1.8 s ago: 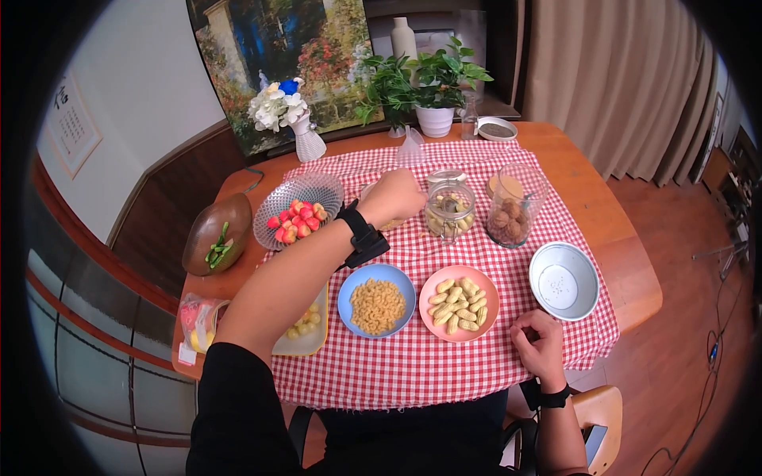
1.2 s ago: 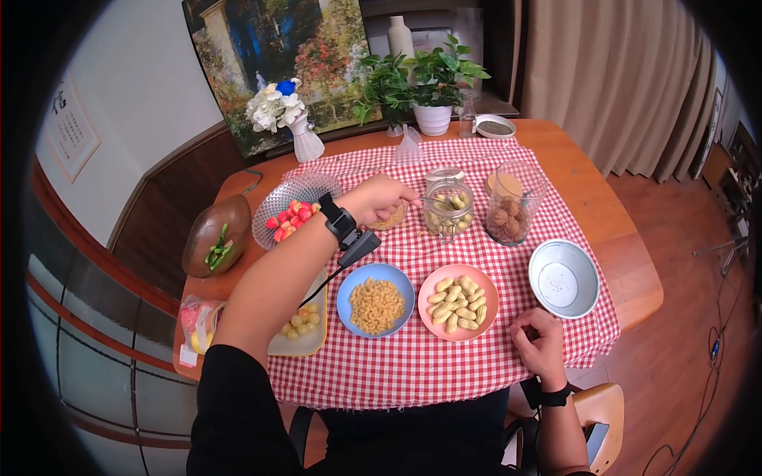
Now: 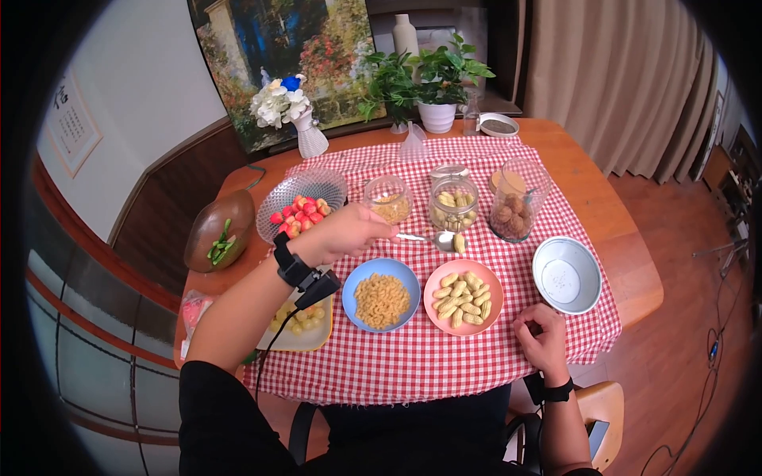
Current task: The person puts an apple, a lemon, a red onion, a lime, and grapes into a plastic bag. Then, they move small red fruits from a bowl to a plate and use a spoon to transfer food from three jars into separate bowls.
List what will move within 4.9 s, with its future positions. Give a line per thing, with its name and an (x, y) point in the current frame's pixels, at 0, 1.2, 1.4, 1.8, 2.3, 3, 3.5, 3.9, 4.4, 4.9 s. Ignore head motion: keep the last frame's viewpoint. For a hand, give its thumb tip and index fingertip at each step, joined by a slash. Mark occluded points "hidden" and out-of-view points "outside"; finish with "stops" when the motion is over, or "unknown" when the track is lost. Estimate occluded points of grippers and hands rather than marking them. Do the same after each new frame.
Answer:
metal spoon: (425, 239) (474, 206) (482, 191) (470, 197) (460, 204) (466, 202) (473, 200) (496, 266) (482, 207) (461, 203)
spoonful of peanuts: hidden hidden hidden hidden hidden (442, 192) (451, 188) (469, 253) hidden hidden
left hand: (397, 230)/(396, 244) (408, 286)/(415, 282) (334, 252)/(342, 252) (315, 243)/(320, 254) (317, 262)/(317, 268) stops
right hand: (519, 323)/(521, 323) (484, 221)/(482, 237) (493, 202)/(498, 214) (483, 200)/(491, 198) (469, 204)/(477, 212) (485, 210)/(487, 218) (496, 211)/(496, 220) (524, 273)/(525, 285) (508, 222)/(518, 227) (473, 197)/(481, 199)

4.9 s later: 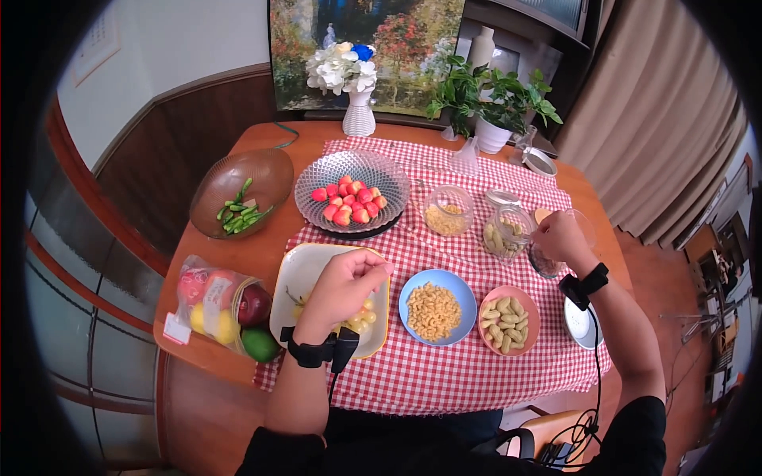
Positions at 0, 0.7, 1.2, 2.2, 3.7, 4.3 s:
metal spoon: (524, 236) (526, 237) (537, 239) (558, 293) (528, 236) (532, 238)
right hand: (538, 234)/(542, 237) (540, 242)/(542, 252) (556, 251)/(555, 258) (579, 311)/(583, 314) (540, 241)/(541, 252) (549, 248)/(548, 258)

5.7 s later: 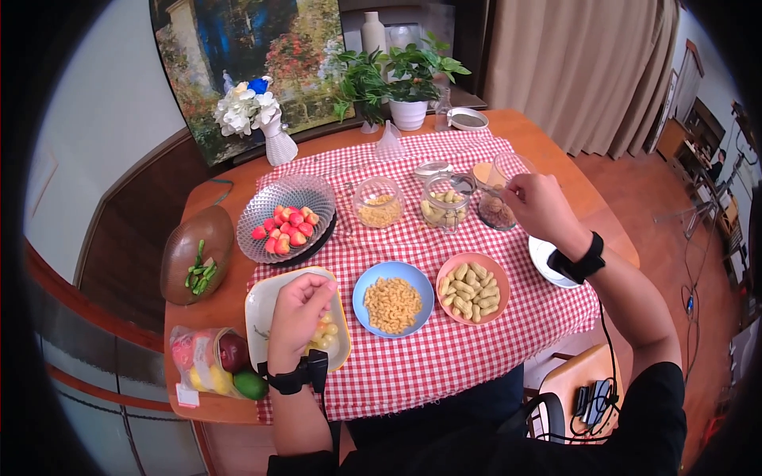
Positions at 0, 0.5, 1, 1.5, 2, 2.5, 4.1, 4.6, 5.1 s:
metal spoon: (485, 187) (453, 196) (457, 199) (465, 197) (507, 247) (496, 209) (462, 200) (459, 197) (480, 191)
spoonful of peanuts: hidden hidden hidden (441, 187) (478, 237) hidden hidden hidden hidden
spoonful of peanuts: hidden hidden hidden hidden hidden hidden (436, 193) (436, 191) (454, 181)
right hand: (507, 193)/(514, 198) (461, 195)/(470, 195) (469, 197)/(474, 208) (488, 201)/(490, 210) (536, 251)/(536, 261) (523, 219)/(530, 223) (478, 196)/(482, 205) (479, 196)/(484, 206) (506, 200)/(507, 209)

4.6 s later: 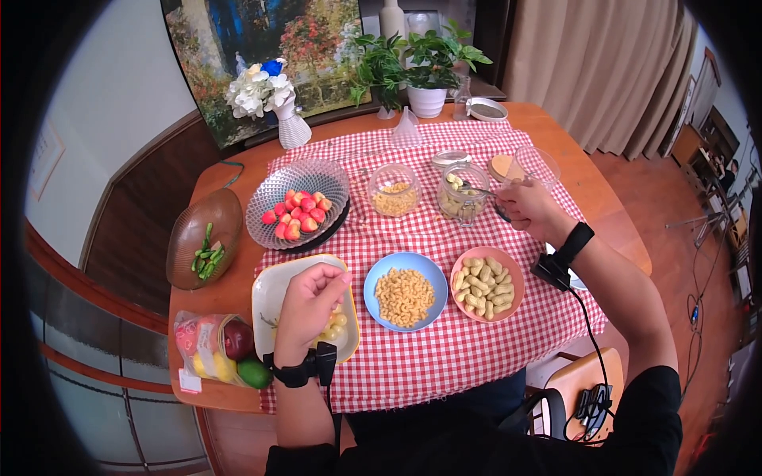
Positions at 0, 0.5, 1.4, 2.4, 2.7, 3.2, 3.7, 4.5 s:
metal spoon: (479, 189) (501, 185) (528, 211) (546, 173) (546, 179) (541, 179) (552, 173) (601, 200)
brown walnut: hidden hidden hidden hidden hidden (516, 173) (521, 172) (572, 185)
spoonful of peanuts: (455, 182) (474, 172) hidden hidden hidden hidden hidden hidden
right hand: (498, 189)/(504, 200) (527, 195)/(527, 205) (556, 224)/(560, 231) (560, 159)/(564, 156) (558, 167)/(565, 172) (558, 167)/(566, 178) (574, 162)/(580, 174) (625, 199)/(627, 212)

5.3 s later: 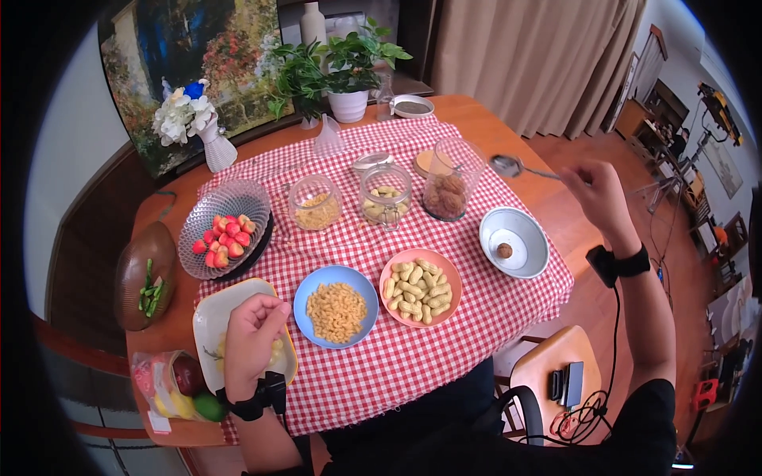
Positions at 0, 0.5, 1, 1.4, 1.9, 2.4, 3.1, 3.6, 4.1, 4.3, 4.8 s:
metal spoon: (533, 171) (470, 162) (466, 172) (471, 166) (478, 159) (488, 153) (541, 224) (515, 148) (463, 165) stops
brown walnut: hidden hidden hidden (438, 180) (440, 160) (453, 150) (509, 227) (514, 244) stops
right hand: (563, 175)/(570, 179) (486, 145)/(491, 142) (480, 153)/(491, 159) (486, 151)/(495, 157) (501, 147)/(508, 158) (514, 145)/(520, 157) (563, 215)/(568, 224) (548, 144)/(554, 152) (477, 150)/(484, 148) (473, 155)/(481, 160) (479, 152)/(490, 161)

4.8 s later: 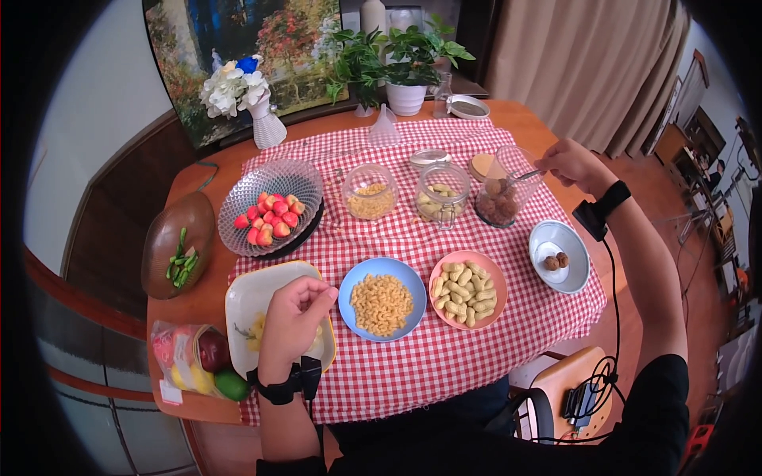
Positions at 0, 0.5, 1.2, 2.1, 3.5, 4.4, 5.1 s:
metal spoon: (524, 176) (533, 173) (577, 178) (587, 170) (513, 181) (512, 181) (520, 185)
brown walnut: (494, 187) (500, 170) (550, 168) (543, 261) stops
right hand: (539, 164)/(548, 174) (559, 164)/(563, 175) (603, 174)/(607, 187) (616, 172)/(623, 182) (526, 170)/(532, 166) (529, 166)/(534, 165) (524, 165)/(524, 158)

